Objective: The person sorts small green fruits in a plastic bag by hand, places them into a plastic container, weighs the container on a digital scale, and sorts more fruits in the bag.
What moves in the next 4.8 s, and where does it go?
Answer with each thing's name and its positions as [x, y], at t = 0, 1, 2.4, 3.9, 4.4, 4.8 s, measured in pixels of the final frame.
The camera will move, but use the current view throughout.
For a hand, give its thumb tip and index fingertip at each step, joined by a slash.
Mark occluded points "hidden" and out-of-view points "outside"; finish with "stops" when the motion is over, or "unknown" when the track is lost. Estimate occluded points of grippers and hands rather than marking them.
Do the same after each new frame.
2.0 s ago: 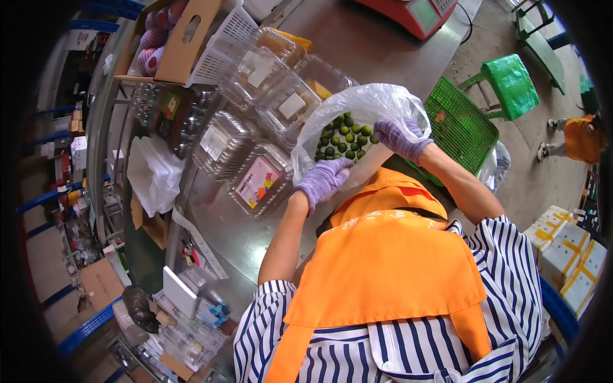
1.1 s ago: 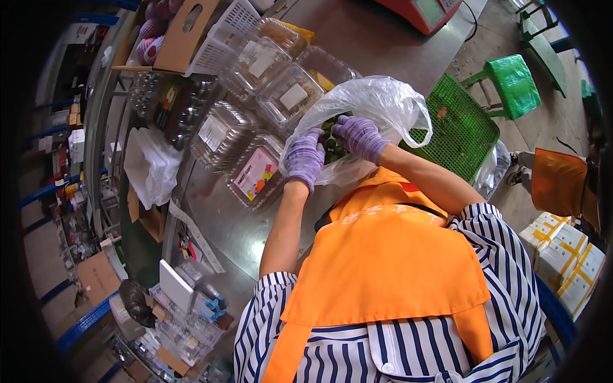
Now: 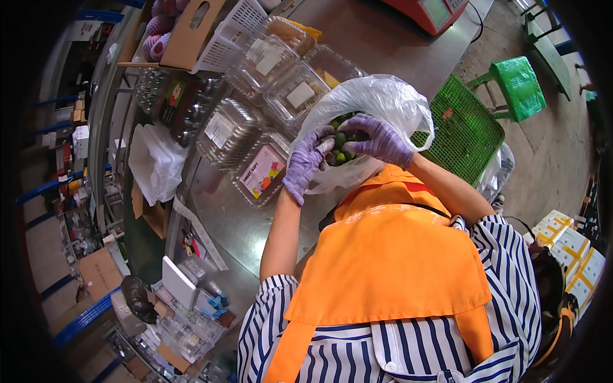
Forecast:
left hand: [332, 144]/[334, 134] [329, 151]/[328, 147] [333, 175]/[322, 145] [338, 156]/[335, 138] [343, 144]/[343, 138] [345, 164]/[345, 151]
right hand: [349, 147]/[343, 127] [361, 136]/[358, 120] [401, 116]/[375, 122] [368, 143]/[368, 138] [368, 139]/[365, 136] [368, 166]/[366, 160]

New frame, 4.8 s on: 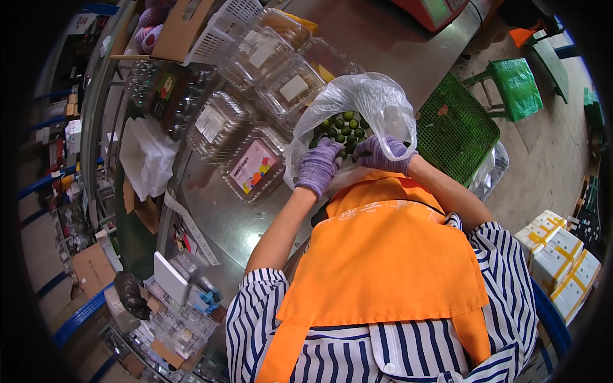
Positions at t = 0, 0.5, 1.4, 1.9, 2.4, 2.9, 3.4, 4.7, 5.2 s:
handful of small green fruits: hidden hidden [378, 134] [376, 148] [381, 145] [387, 141] [377, 143] [389, 139] [386, 142]
left hand: [338, 160]/[338, 146] [339, 152]/[340, 137] [327, 143]/[337, 141] [339, 145]/[335, 127] [341, 153]/[341, 141] [345, 150]/[344, 136] [344, 138]/[342, 122] [339, 153]/[339, 142] [319, 136]/[332, 127]
right hand: [362, 162]/[360, 156] [354, 148]/[353, 142] [374, 123]/[359, 119] [356, 134]/[349, 129] [365, 144]/[366, 133] [380, 138]/[371, 119] [368, 135]/[352, 121] [386, 127]/[369, 110] [385, 133]/[363, 118]

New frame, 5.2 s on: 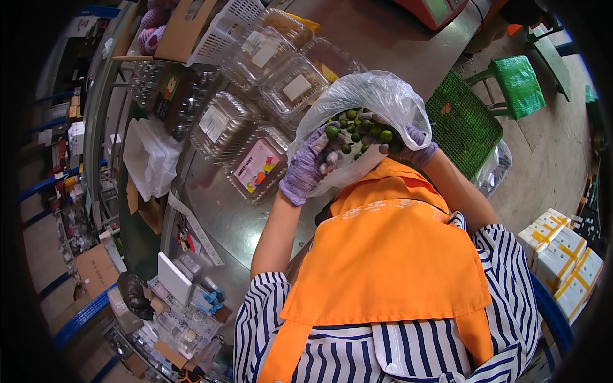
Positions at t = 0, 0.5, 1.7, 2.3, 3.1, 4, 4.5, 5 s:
handful of small green fruits: [390, 140] [386, 142] [373, 150] outside outside hidden hidden hidden
left hand: [323, 135]/[335, 126] [334, 142]/[331, 123] [314, 130]/[317, 125] [319, 136]/[321, 132] [386, 163]/[377, 150] [355, 145]/[357, 137] [360, 126]/[363, 112] [327, 106]/[326, 91]
right hand: [388, 131]/[366, 117] [376, 153]/[362, 123] [367, 126]/[346, 134] outside [372, 132]/[351, 120] [406, 130]/[400, 124] [383, 128]/[381, 119] [383, 97]/[372, 80]

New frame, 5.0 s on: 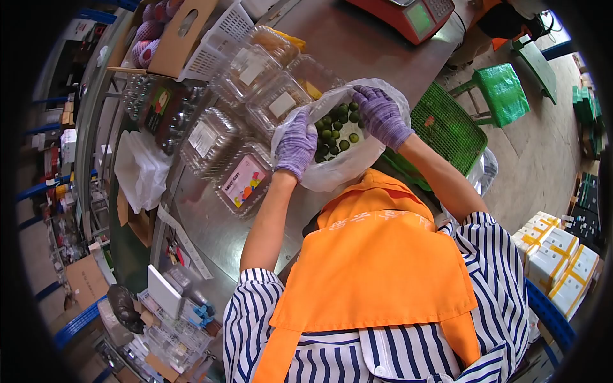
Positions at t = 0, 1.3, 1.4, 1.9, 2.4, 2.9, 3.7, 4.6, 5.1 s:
translucent white plastic bag: [340, 134] [346, 138] [346, 138] [346, 138] [350, 137] [355, 137] stops
handful of small green fruits: hidden hidden hidden hidden [330, 156] [327, 144] [313, 137] [325, 139] [323, 137]
left hand: [310, 123]/[309, 108] [312, 129]/[310, 113] [310, 130]/[309, 115] [312, 131]/[311, 116] [332, 135]/[337, 135] [333, 143]/[335, 131] [324, 136]/[320, 130] [339, 143]/[334, 134] [338, 144]/[331, 130]
right hand: [364, 112]/[354, 96] [344, 126]/[338, 119] [343, 131]/[338, 122] [349, 126]/[343, 116] [344, 146]/[338, 127] [368, 113]/[368, 105] [352, 115]/[356, 114] [361, 125]/[360, 122] [366, 115]/[365, 109]

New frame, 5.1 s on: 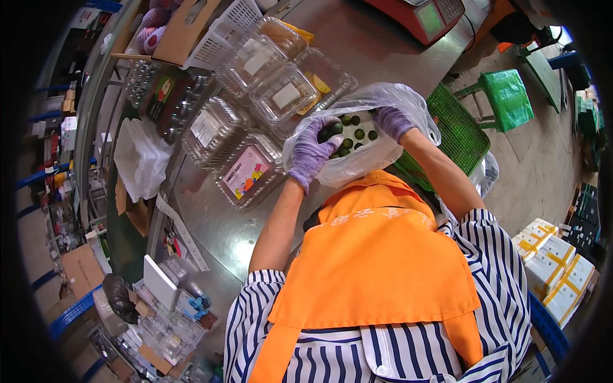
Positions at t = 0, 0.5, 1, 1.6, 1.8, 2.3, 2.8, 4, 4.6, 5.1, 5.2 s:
handful of small green fruits: [329, 131] [334, 143] [330, 128] [313, 127] [330, 126] [325, 124] [324, 134] hidden [322, 140] [334, 149] [332, 145]
left hand: [344, 139]/[338, 125] [334, 128]/[336, 127] [342, 135]/[334, 118] [328, 122]/[322, 107] [346, 129]/[343, 112] [332, 128]/[315, 99] [328, 143]/[319, 118] [325, 134]/[325, 127] [331, 139]/[328, 129] [332, 144]/[338, 136] [339, 145]/[343, 134]
right hand: [371, 112]/[371, 106] [366, 123]/[355, 118] [378, 97]/[380, 91] [362, 110]/[355, 104] [368, 114]/[358, 111] [373, 97]/[371, 93] [341, 128]/[333, 119] [359, 146]/[356, 139] [356, 142]/[346, 127] [359, 133]/[349, 130] [355, 137]/[347, 135]

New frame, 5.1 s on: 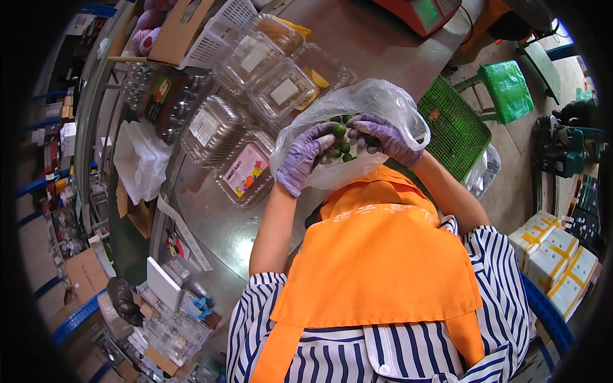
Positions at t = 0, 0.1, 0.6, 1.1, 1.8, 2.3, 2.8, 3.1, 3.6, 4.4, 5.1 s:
handful of small green fruits: [334, 144] [333, 140] [333, 145] [321, 166] [315, 155] [326, 160] [308, 146] [316, 159] [326, 161] [289, 146] hidden
left hand: [332, 138]/[338, 130] [339, 139]/[343, 128] [336, 136]/[345, 126] [327, 172]/[325, 166] [314, 145]/[320, 148] [324, 148]/[333, 143] [298, 133]/[310, 124] [318, 148]/[328, 143] [326, 147]/[334, 144] [294, 144]/[292, 138] [315, 145]/[306, 133]
right hand: [360, 127]/[349, 124] [355, 131]/[347, 128] [346, 144]/[337, 128] [359, 172]/[360, 170] [343, 148]/[335, 140] [350, 139]/[338, 133] [343, 142]/[339, 133] [349, 133]/[342, 129] [359, 127]/[345, 126] [360, 135]/[350, 127] [350, 139]/[340, 134]

